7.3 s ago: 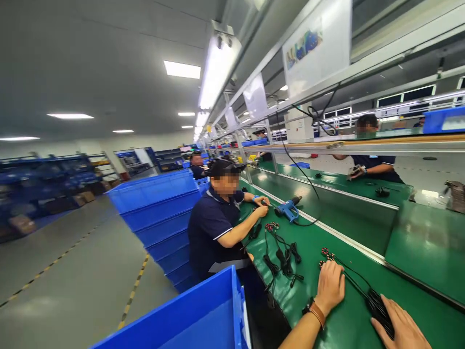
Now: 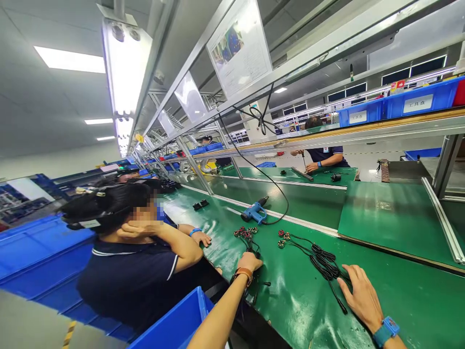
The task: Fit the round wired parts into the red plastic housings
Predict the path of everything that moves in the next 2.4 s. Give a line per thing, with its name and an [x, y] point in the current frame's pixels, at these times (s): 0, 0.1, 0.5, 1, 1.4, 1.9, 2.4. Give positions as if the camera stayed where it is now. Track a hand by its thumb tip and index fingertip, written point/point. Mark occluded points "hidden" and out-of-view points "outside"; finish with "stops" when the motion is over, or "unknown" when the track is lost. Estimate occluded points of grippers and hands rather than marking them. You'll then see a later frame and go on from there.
bundle of black cables with round parts: [321, 261] [318, 260] [311, 255] [328, 258] [324, 262] [350, 284] [397, 317]
bundle of black cables with round parts: hidden [251, 255] [275, 270] [313, 266] [318, 269] [343, 291] [389, 326]
right hand: [339, 279]/[340, 268] [326, 272]/[334, 255] [312, 266]/[315, 261] [328, 274]/[335, 254] [332, 287]/[335, 260] [374, 316]/[366, 292] [389, 291]/[383, 257]

